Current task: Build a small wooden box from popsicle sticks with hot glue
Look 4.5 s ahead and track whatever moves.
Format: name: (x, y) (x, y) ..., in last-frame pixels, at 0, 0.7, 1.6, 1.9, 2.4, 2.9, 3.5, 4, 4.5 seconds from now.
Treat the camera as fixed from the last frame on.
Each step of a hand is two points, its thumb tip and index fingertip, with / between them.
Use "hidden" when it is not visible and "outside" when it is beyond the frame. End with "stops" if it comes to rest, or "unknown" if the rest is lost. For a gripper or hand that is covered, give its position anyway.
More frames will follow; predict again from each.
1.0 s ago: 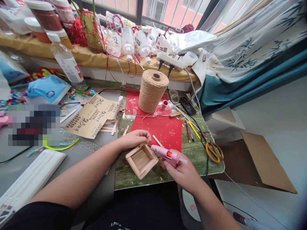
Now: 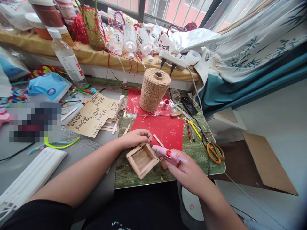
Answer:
pink hot glue gun: (168, 155) (170, 156) (176, 160) (192, 147) (186, 135) stops
left hand: (150, 142)/(150, 141) (150, 142)/(151, 141) (150, 142)/(150, 141) (151, 141)/(150, 141) (152, 140)/(150, 141) (152, 136)/(149, 143) (153, 137)/(149, 144) stops
right hand: (169, 161)/(157, 150) (172, 164)/(160, 157) (177, 168)/(163, 160) (185, 152)/(180, 142) (180, 138)/(179, 129) unknown

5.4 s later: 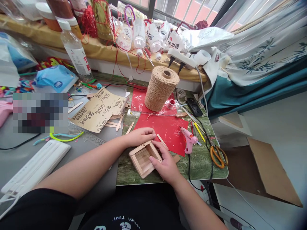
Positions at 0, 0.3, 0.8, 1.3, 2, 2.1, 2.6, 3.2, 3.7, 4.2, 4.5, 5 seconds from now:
small popsicle-stick box: (145, 158) (145, 159) (146, 159) (146, 159) (146, 159) (146, 158) (152, 138) (152, 139) (151, 139) stops
left hand: (158, 136)/(153, 140) (158, 136)/(154, 140) (158, 138)/(154, 140) (158, 138)/(154, 140) (158, 139)/(154, 141) (158, 137)/(154, 140) (148, 119)/(146, 123) stops
right hand: (150, 157)/(151, 142) (155, 157)/(159, 143) (153, 169)/(159, 149) (158, 165)/(159, 149) (145, 178)/(164, 146) (145, 176)/(165, 145) (161, 150)/(169, 135) (157, 155)/(151, 149) (155, 152)/(151, 150) (150, 150)/(148, 151) (145, 153)/(143, 153) (147, 153)/(145, 153)

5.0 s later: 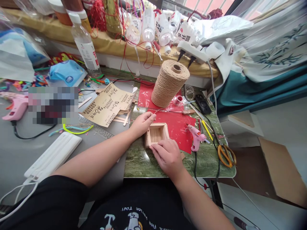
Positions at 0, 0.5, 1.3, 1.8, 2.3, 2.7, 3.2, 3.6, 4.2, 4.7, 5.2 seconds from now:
small popsicle-stick box: (157, 135) (160, 138) (163, 140) stops
pink hot glue gun: (196, 137) (196, 137) (196, 137) (198, 136) (201, 135) (191, 145) (179, 150) (176, 153) (169, 150) stops
left hand: (156, 115)/(154, 121) (157, 116)/(154, 126) (163, 122)/(161, 125) (157, 148)/(156, 131) (153, 139)/(152, 130) (148, 148)/(151, 151) (150, 147)/(152, 149) stops
right hand: (154, 148)/(153, 148) (156, 151)/(152, 145) (163, 157)/(160, 154) unknown

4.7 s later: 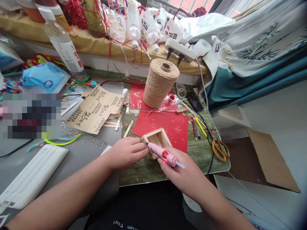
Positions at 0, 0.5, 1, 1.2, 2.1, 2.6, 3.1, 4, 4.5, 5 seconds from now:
pink hot glue gun: (163, 154) (163, 155) (163, 157) (163, 158) (163, 161) (164, 163) (167, 167) (176, 172) (180, 171) (180, 172)
left hand: (146, 152)/(147, 151) (145, 152)/(147, 152) (145, 152)/(147, 152) (145, 152)/(147, 152) (145, 153)/(147, 153) (146, 153)/(147, 153) (144, 153)/(148, 153) (147, 149)/(153, 139) (148, 148)/(154, 143) (148, 149)/(154, 144)
right hand: (161, 159)/(163, 166) (161, 160)/(165, 166) (161, 162)/(164, 167) (162, 163)/(162, 166) (163, 166)/(165, 171) (163, 167)/(168, 173) (167, 171)/(174, 180) (172, 174)/(180, 184) (176, 174)/(183, 184) (175, 175)/(182, 184)

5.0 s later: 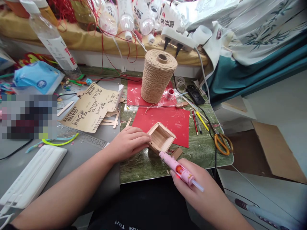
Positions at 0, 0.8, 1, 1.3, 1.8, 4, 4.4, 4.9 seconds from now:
pink hot glue gun: (177, 169) (174, 167) (174, 168) (176, 169) (180, 172) (201, 133) stops
left hand: (146, 146)/(152, 141) (146, 145)/(151, 141) (146, 144)/(152, 141) (146, 144)/(152, 141) (145, 144)/(151, 141) (147, 147)/(151, 137) (149, 147)/(150, 130) (149, 144)/(151, 130)
right hand: (174, 171)/(182, 181) (172, 170)/(178, 179) (173, 171)/(180, 180) (174, 172)/(183, 182) (178, 174)/(188, 186) (202, 135)/(207, 132) (162, 160)/(184, 136) (158, 150)/(175, 130)

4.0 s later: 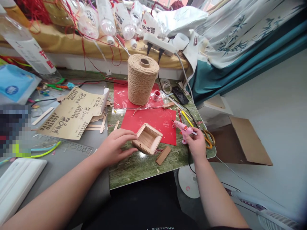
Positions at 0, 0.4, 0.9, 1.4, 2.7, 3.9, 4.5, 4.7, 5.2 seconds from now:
small popsicle-stick box: (148, 139) (147, 139) (147, 140) (147, 140) (146, 140) (143, 138) (141, 144) (142, 149) (139, 152)
left hand: (135, 149)/(138, 139) (137, 149)/(137, 132) (137, 146)/(138, 132) (137, 147)/(137, 133) (135, 146)/(138, 134) (137, 154)/(132, 123) (137, 157)/(138, 130) (135, 160)/(140, 132) (135, 160)/(141, 135)
right hand: (186, 132)/(190, 129) (150, 160)/(169, 135) (146, 151)/(160, 130) (144, 149)/(159, 129) (150, 156)/(160, 131) (150, 150)/(155, 136) (153, 151)/(156, 138) (156, 145)/(152, 140) (144, 142)/(139, 142)

